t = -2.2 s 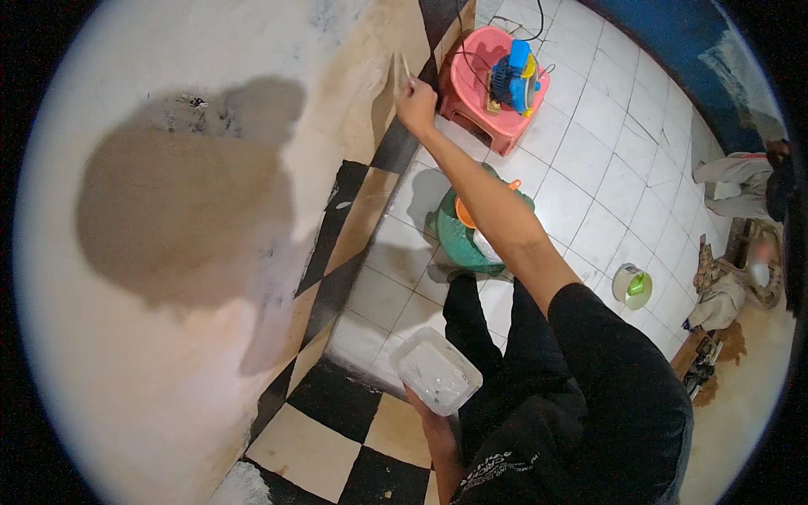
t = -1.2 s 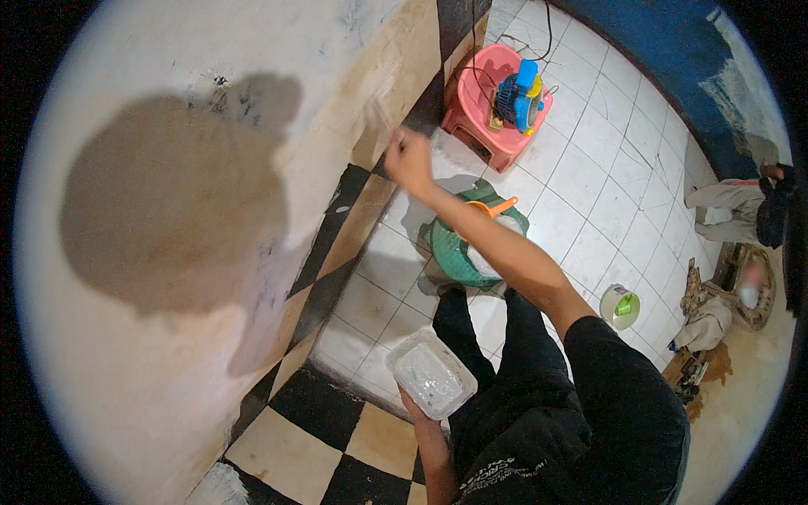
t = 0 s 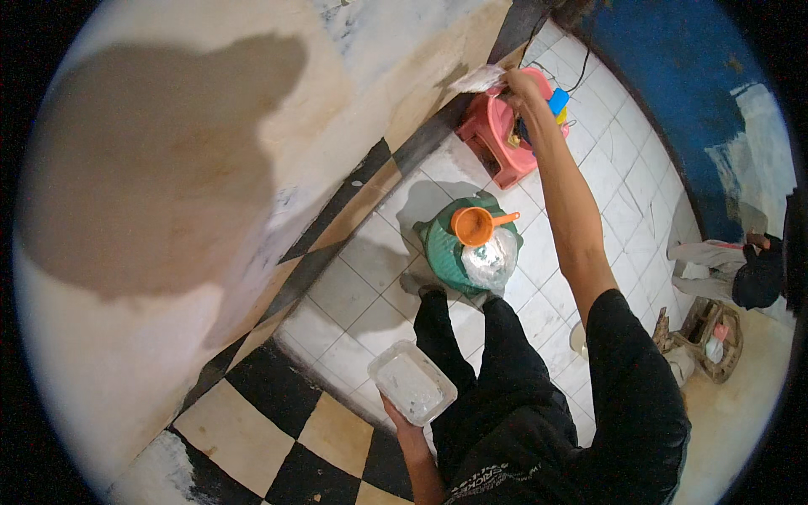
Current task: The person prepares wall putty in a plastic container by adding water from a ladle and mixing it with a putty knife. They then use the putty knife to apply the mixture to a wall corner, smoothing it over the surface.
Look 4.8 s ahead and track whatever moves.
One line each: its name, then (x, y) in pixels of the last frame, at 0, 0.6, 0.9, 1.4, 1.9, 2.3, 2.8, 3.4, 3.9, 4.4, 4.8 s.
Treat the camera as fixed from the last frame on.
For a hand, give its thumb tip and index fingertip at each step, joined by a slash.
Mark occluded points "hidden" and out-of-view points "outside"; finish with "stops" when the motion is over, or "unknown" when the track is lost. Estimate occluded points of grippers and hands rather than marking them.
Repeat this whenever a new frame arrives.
red putty knife: (481, 81) (478, 70) (472, 47) (463, 57) (445, 75) (451, 120) (454, 116) (446, 115) (430, 137) (440, 125) (451, 134)
right hand: (495, 69)/(489, 71) (485, 56)/(482, 59) (496, 48)/(491, 49) (481, 51)/(477, 51) (464, 68)/(457, 66) (465, 108)/(459, 101) (466, 109)/(460, 106) (455, 98)/(451, 98) (443, 125)/(437, 121) (454, 119)/(446, 115) (481, 132)/(476, 129)

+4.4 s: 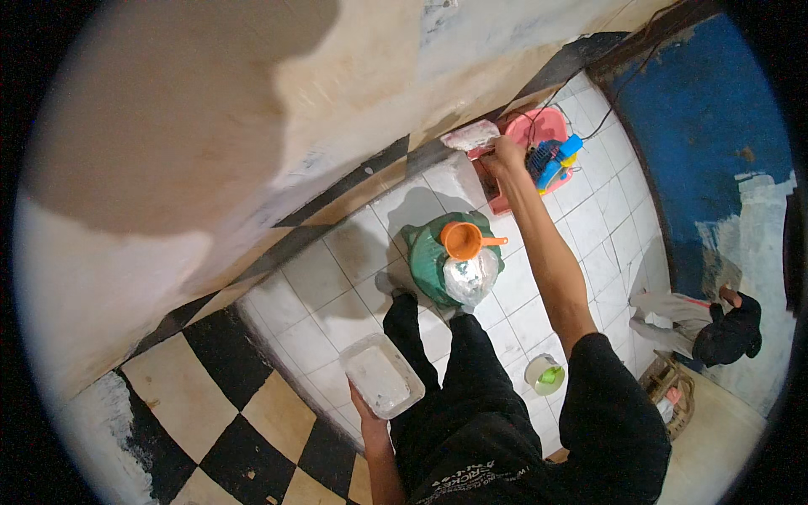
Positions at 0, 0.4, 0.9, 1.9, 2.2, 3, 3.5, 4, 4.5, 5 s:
red putty knife: (472, 138) (483, 149) (578, 303) (530, 326) (509, 291) (491, 268) stops
white plastic container: (381, 376) (385, 376) (476, 341) (434, 380) (451, 357) hidden hidden hidden hidden hidden
left hand: (349, 378)/(364, 362) (351, 374)/(365, 356) (437, 341)/(459, 328) (414, 385)/(424, 371) (426, 360)/(436, 348) unknown
right hand: (487, 136)/(481, 130) (510, 155)/(507, 151) (588, 307)/(577, 294) (535, 322)/(535, 325) (513, 290)/(513, 287) (493, 270)/(494, 265) (494, 265)/(495, 264) (497, 260)/(498, 264) stops

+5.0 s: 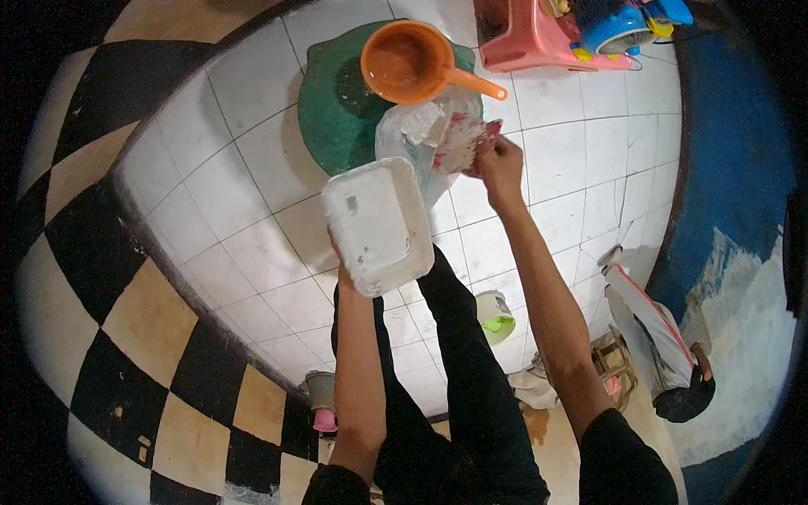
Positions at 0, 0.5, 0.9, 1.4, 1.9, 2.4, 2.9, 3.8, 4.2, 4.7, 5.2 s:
red putty knife: (463, 145) (449, 141) (448, 131) (441, 125) (437, 128) (446, 139) (458, 144) (372, 181) (354, 197) (468, 151) (421, 137)
white plastic container: hidden hidden (360, 216) (361, 219) (373, 227) (326, 232) (319, 201) (370, 179) (366, 193) (325, 213) (329, 240)
right hand: (482, 137)/(473, 141) (465, 125)/(466, 134) (461, 118)/(468, 131) (452, 114)/(456, 126) (450, 122)/(451, 130) (467, 131)/(461, 138) (480, 136)/(473, 146) (391, 201)/(397, 201) (366, 229)/(370, 218) (494, 148)/(486, 161) (435, 122)/(438, 143)

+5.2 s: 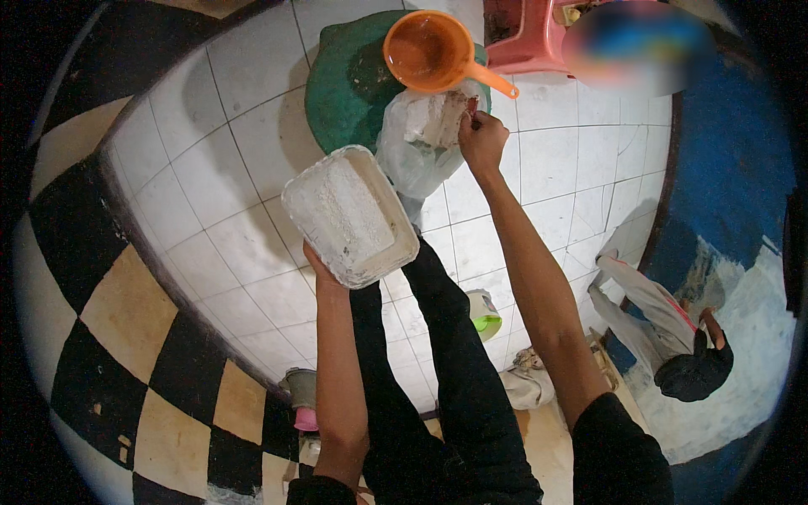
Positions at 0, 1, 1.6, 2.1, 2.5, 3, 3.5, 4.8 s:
red putty knife: (452, 119) (462, 132) (496, 160) (435, 169) (514, 210) (447, 128) (436, 125) (448, 186)
white plastic container: (350, 216) (335, 195) (381, 159) (397, 177) (402, 186) (330, 219) (350, 232) (417, 172)
left hand: (304, 223)/(328, 200) (289, 207)/(315, 185) (325, 156)/(354, 139) (343, 166)/(379, 148) (345, 174)/(379, 155) (293, 223)/(344, 184) (302, 237)/(333, 208) (353, 154)/(388, 141)
right hand: (469, 105)/(467, 127) (481, 135)/(474, 140) (534, 168)/(522, 180) (440, 204)/(444, 183) (538, 218)/(537, 217) (464, 120)/(462, 134) (449, 120)/(446, 126) (466, 220)/(471, 210)

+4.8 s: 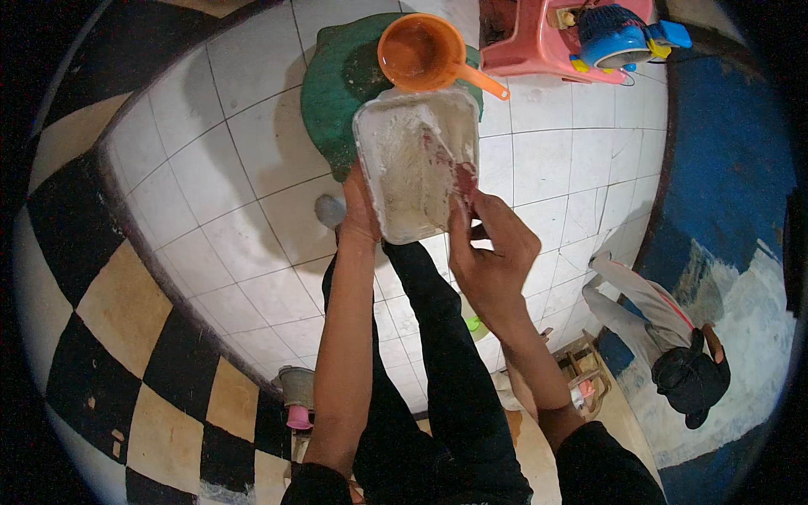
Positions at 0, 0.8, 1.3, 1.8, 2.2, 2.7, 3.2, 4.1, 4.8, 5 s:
red putty knife: (446, 174) (461, 183) (470, 173) (404, 167) (384, 169) (376, 120) (408, 110) (414, 124) (406, 129) (407, 131)
white plastic container: (414, 165) (411, 172) (401, 174) (349, 175) (335, 183) (331, 146) (352, 131) (362, 134) (354, 141) (356, 141)
orange water ladle: (423, 53) (423, 53) (423, 53) (430, 48) (423, 49) (476, 2) outside outside outside outside
left hand: (352, 146)/(386, 135) (350, 161)/(387, 142) (344, 166)/(382, 144) (299, 181)/(325, 160) (287, 187)/(312, 162) (274, 163)/(304, 130) (283, 147)/(319, 112) (286, 141)/(329, 111) (277, 142)/(320, 109) (277, 146)/(321, 113)
right hand: (463, 207)/(468, 197) (474, 209)/(481, 196) (517, 178)/(522, 162) (483, 59)/(487, 56) (457, 55)/(464, 68) (533, 77)/(523, 111) (608, 92)/(580, 128) (589, 92)/(567, 92) (586, 107)/(568, 110) (584, 109)/(566, 115)

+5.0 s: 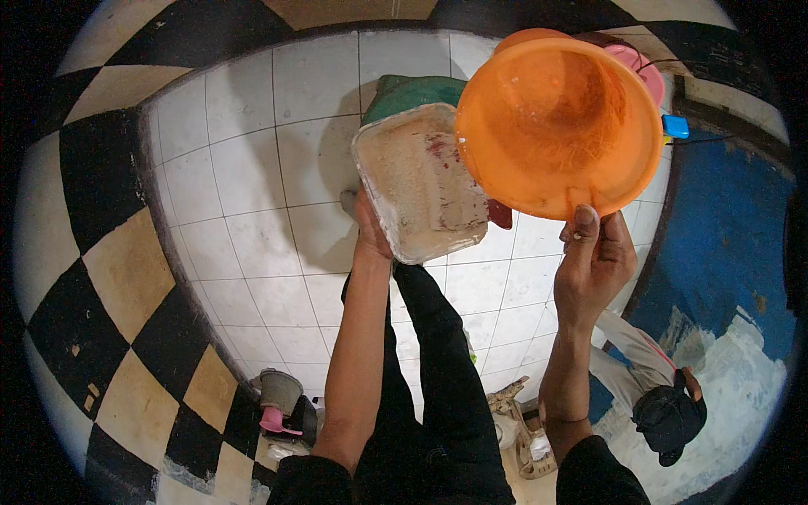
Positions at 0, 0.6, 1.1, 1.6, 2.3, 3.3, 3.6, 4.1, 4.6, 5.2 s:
red putty knife: (460, 184) (458, 187) (455, 190) (451, 192) (444, 192) (422, 233) (428, 226) stops
white plastic container: (419, 183) (419, 184) (419, 187) (418, 190) (413, 190) (380, 230) (384, 225) (390, 221) (387, 222) (396, 218)
orange water ladle: (558, 125) (557, 125) (551, 126) (542, 131) (531, 137) (451, 116) (448, 115) (445, 114) (446, 113) (428, 110)
left hand: (360, 170)/(393, 152) (358, 172)/(398, 152) (361, 176)/(397, 158) (361, 176)/(396, 161) (357, 176)/(390, 163) (329, 212)/(360, 200) (335, 207)/(365, 195) (340, 202)/(370, 191) (341, 203)/(370, 192) (351, 199)/(383, 188)
right hand: (584, 205)/(574, 205) (584, 206)/(573, 204) (577, 206)/(567, 206) (566, 210)/(556, 212) (560, 209)/(546, 208) (479, 117)/(489, 126) (477, 114)/(485, 122) (479, 115)/(482, 119) (483, 113)/(486, 113) (464, 240)/(469, 221)

